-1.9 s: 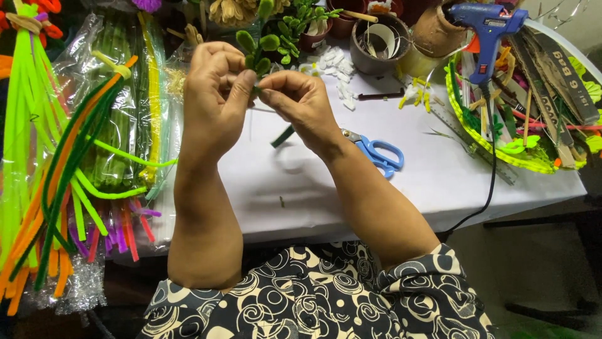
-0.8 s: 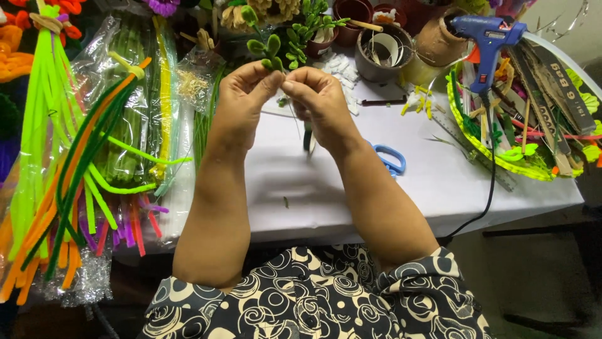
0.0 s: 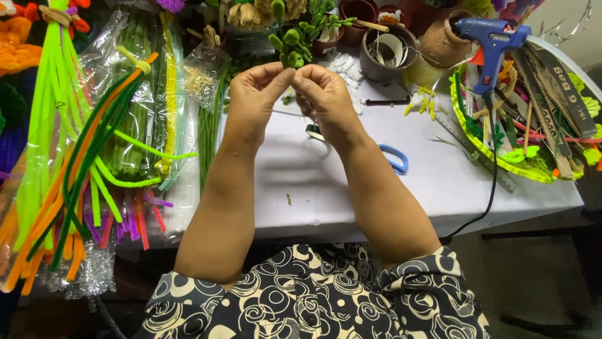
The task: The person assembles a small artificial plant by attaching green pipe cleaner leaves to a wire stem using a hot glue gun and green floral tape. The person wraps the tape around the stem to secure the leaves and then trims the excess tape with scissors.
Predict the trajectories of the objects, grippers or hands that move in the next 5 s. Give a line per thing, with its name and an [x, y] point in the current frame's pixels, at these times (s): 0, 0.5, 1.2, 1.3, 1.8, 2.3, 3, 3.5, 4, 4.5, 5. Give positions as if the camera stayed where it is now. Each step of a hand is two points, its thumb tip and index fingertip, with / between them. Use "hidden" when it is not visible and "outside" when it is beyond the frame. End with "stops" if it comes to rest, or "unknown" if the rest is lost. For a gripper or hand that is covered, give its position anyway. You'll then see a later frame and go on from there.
green leafy sprig on wire stem: [293, 58] [291, 61] [295, 65] [290, 65] [288, 62] [285, 61] [291, 62] [279, 59] [283, 57] [280, 55] [272, 55]
roll of green floral tape: [316, 133] [313, 136] [313, 140] [313, 140] [310, 139] [312, 140] [300, 146] [296, 144] [299, 141] stops
left hand: [295, 74]/[289, 68] [294, 73]/[293, 74] [299, 78]/[290, 74] [296, 78]/[289, 74] [296, 75]/[294, 67] [293, 74]/[290, 78] [295, 76]/[298, 63] [282, 74]/[286, 65] [281, 67]/[273, 42] [279, 67]/[263, 38] [277, 64]/[287, 61]
right hand: [291, 76]/[296, 87] [294, 80]/[300, 87] [290, 81]/[295, 88] [290, 81]/[293, 88] [293, 81]/[297, 90] [291, 83]/[297, 90] [293, 85]/[298, 89] [288, 90]/[293, 94] [283, 85]/[290, 94] stops

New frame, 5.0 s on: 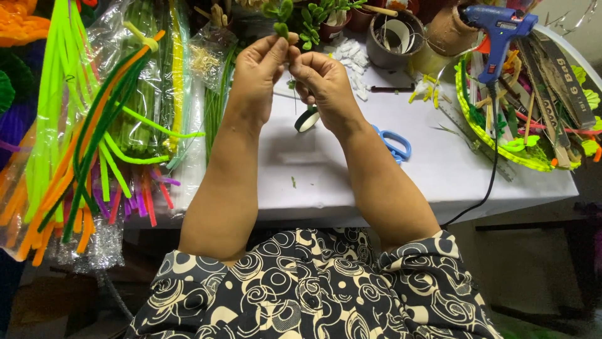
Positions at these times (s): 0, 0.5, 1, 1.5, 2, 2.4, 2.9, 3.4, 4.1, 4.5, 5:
green leafy sprig on wire stem: [283, 31] [288, 31] [306, 41] [309, 42] [321, 44] [323, 46] [308, 44] [297, 40] [289, 33] stops
roll of green floral tape: [307, 120] [310, 117] [297, 104] [299, 112] [306, 115] [305, 116] [300, 111] [296, 107] [312, 112] [311, 117] [310, 116]
left hand: [287, 41]/[297, 38] [293, 45]/[300, 40] [308, 55]/[305, 49] [312, 58]/[307, 56] [324, 67]/[318, 68] [324, 67]/[322, 74] [317, 61]/[310, 65] [302, 50]/[295, 52] [297, 47]/[292, 48] [293, 46]/[302, 41] [297, 48]/[294, 46]
right hand: [292, 64]/[295, 73] [296, 64]/[299, 69] [321, 42]/[319, 34] [319, 49]/[319, 53] [320, 52]/[326, 59] [312, 59]/[313, 61] [319, 45]/[318, 47] [291, 89]/[286, 63] [294, 68]/[296, 71] [294, 66]/[300, 74] [297, 65]/[303, 73]

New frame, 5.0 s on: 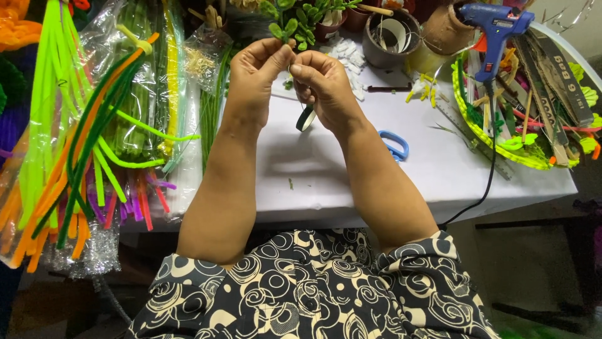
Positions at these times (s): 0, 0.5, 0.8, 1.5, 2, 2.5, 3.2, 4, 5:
green leafy sprig on wire stem: [284, 34] [286, 34] [279, 31] [284, 31] [278, 28] [276, 27] [278, 26] [268, 25] [258, 22]
left hand: [292, 49]/[289, 47] [297, 52]/[289, 46] [286, 44]/[295, 43] [297, 52]/[295, 50] [288, 49]/[293, 36] [285, 41]/[293, 35] [289, 45]/[280, 40] [275, 40]/[285, 35] [263, 34]/[270, 33]
right hand: [292, 66]/[298, 74] [292, 69]/[298, 74] [291, 72]/[298, 77] [292, 68]/[301, 74] [290, 72]/[295, 78] [291, 71]/[297, 76] [287, 69]/[293, 78] [286, 77]/[293, 83] [283, 83]/[289, 89]

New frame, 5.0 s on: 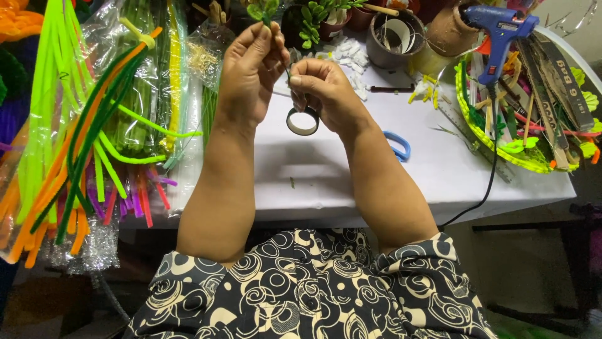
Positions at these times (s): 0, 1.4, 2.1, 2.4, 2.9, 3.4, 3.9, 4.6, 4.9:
green leafy sprig on wire stem: [266, 19] [265, 19] [262, 20] [267, 19] [246, 32] [288, 9] [288, 9] [281, 8] [274, 8]
roll of green floral tape: [303, 121] [310, 118] [309, 119] [309, 117] [309, 121] [311, 109] [313, 110] [311, 114] [316, 118]
left hand: [270, 31]/[278, 30] [273, 29]/[273, 31] [264, 26]/[267, 35] [267, 32]/[266, 14] [245, 19]/[246, 27] [302, 53]/[295, 53] [299, 51]/[291, 50] [296, 50]/[294, 47] [290, 49]/[294, 43]
right hand: [289, 81]/[295, 87] [284, 84]/[290, 89] [279, 88]/[285, 92] [283, 84]/[288, 88] [277, 96]/[281, 100] [294, 67]/[298, 76] [286, 67]/[292, 78] [293, 71]/[297, 78] [297, 75]/[305, 81]

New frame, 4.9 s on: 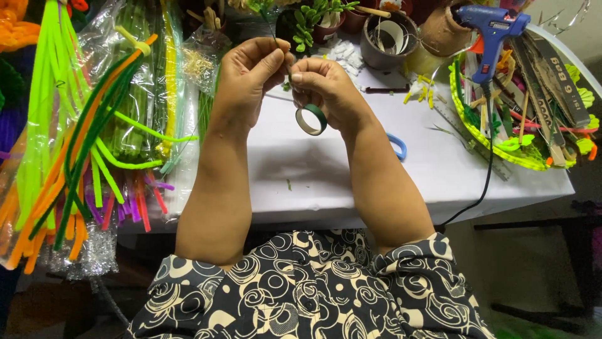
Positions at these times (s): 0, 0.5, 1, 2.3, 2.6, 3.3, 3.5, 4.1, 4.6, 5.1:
green leafy sprig on wire stem: [266, 13] [266, 14] [277, 13] [279, 16] [267, 16] [225, 32] [213, 62] [244, 180] [245, 186] [231, 185]
roll of green floral tape: [310, 120] [315, 118] [314, 116] [317, 119] [317, 118] [304, 90] [314, 95] [336, 106] [326, 140] [297, 134]
left hand: [283, 53]/[287, 47] [290, 56]/[289, 47] [296, 55]/[288, 37] [289, 57]/[294, 41] [292, 59]/[289, 40] [266, 45]/[278, 38] [272, 53]/[275, 85] [290, 143]/[293, 138] [290, 140]/[292, 130] [272, 132]/[277, 129]
right hand: [291, 78]/[299, 84] [290, 78]/[296, 83] [293, 74]/[301, 80] [291, 88]/[298, 90] [290, 84]/[297, 90] [284, 75]/[291, 76] [284, 80]/[290, 82] [301, 131]/[307, 136] [342, 129]/[342, 129] [480, 43]/[499, 61]

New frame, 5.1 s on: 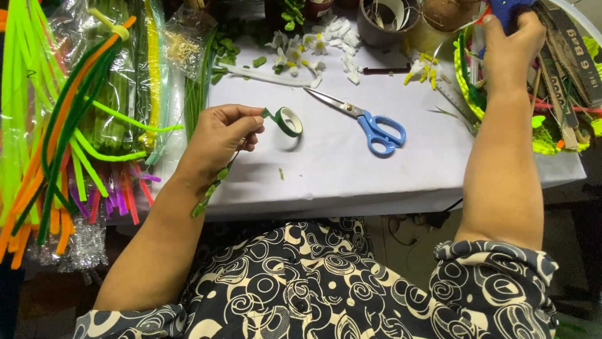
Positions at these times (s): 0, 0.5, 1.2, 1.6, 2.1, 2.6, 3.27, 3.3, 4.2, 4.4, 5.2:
green leafy sprig on wire stem: [220, 177] [219, 174] [218, 180] [217, 180] [218, 180] [218, 181] [216, 183] [217, 183] [215, 184] [216, 186] [228, 206]
roll of green floral tape: [288, 122] [286, 122] [274, 138] [274, 138] [278, 138] [282, 136] [277, 138] [277, 138] [284, 136] [283, 138] [317, 132]
blue hot glue gun: [510, 8] [506, 30] [344, 141] [344, 139] [342, 140] [345, 137] [529, 17] [538, 12] [504, 11] [503, 11] [492, 14]
left hand: [261, 121]/[267, 117] [266, 119]/[273, 115] [270, 130]/[275, 119] [271, 128]/[276, 118] [273, 130]/[278, 120] [273, 132]/[278, 121] [274, 131]/[278, 125] [274, 131]/[278, 125] [273, 129]/[277, 124] [276, 131]/[281, 125] [279, 130]/[287, 121]
right hand: [489, 16]/[510, 35] [486, 43]/[480, 34] [332, 156]/[335, 169] [332, 154]/[335, 165] [332, 156]/[335, 170] [335, 153]/[336, 168] [497, 19]/[504, 22] [509, 10]/[522, 8] [482, 25]/[504, 46] [459, 20]/[460, 2] [297, 122]/[298, 119]

